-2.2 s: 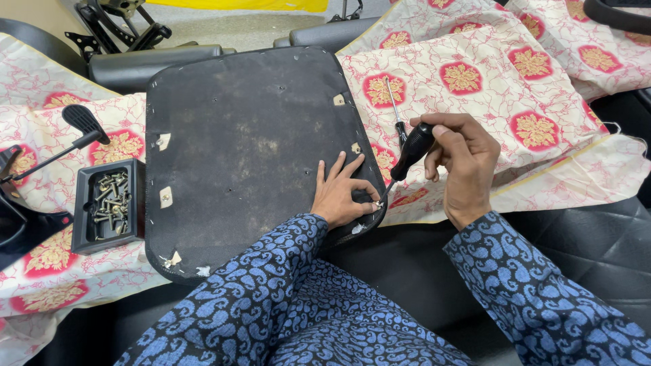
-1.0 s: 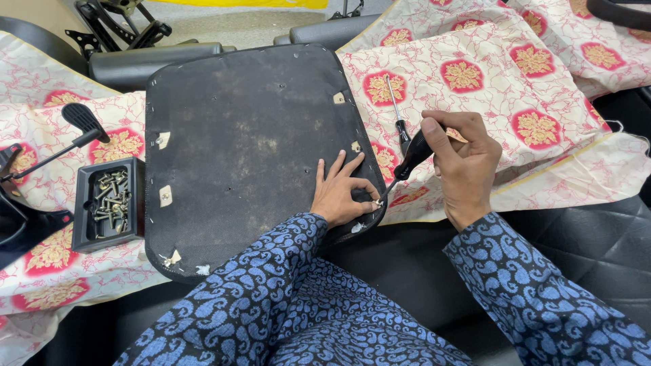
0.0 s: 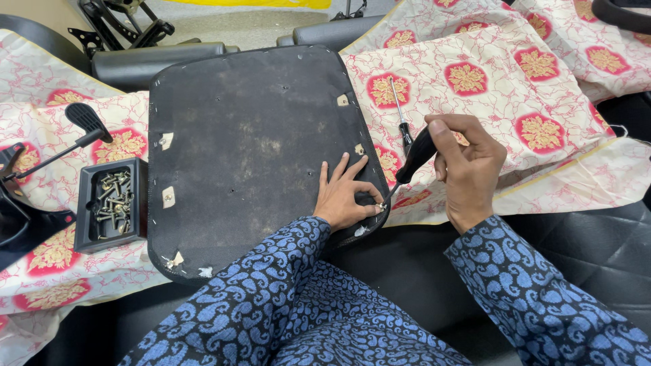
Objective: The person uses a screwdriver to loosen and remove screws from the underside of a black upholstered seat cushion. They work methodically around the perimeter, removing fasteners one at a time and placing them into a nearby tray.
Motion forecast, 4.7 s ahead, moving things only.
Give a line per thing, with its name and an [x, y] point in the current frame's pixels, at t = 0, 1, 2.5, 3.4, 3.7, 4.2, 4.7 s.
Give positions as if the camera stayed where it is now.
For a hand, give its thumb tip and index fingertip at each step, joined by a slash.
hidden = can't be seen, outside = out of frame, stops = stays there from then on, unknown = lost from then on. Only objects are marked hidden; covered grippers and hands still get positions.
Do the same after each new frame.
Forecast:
left hand: [379, 215]/[379, 204] [378, 214]/[379, 204] [378, 214]/[379, 203] [380, 214]/[379, 203] [379, 215]/[380, 204] [387, 215]/[380, 204] [389, 214]/[378, 178]
right hand: [438, 127]/[432, 122] [441, 128]/[432, 119] [431, 135]/[427, 118] [433, 124]/[429, 119] [427, 128]/[429, 111] [427, 129]/[430, 115] [419, 133]/[427, 121]

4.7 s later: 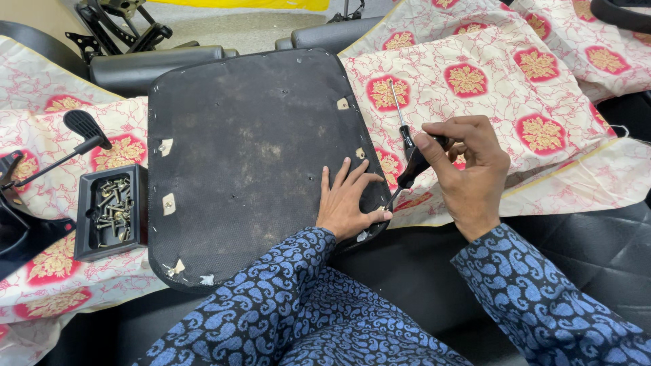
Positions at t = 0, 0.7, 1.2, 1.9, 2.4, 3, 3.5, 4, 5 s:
left hand: [391, 219]/[379, 182] [393, 220]/[371, 169] [392, 220]/[373, 168] [393, 220]/[372, 170] [392, 220]/[378, 177] [390, 221]/[381, 209] stops

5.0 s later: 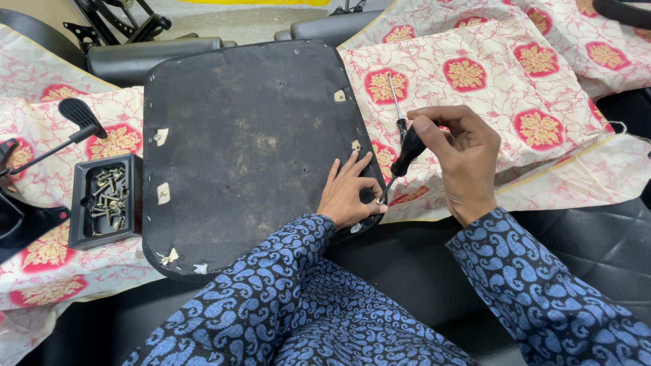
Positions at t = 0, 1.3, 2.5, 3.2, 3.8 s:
right hand: [419, 124]/[423, 114] [420, 126]/[421, 109] [441, 130]/[422, 110] [422, 123]/[417, 116] [428, 118]/[422, 108]

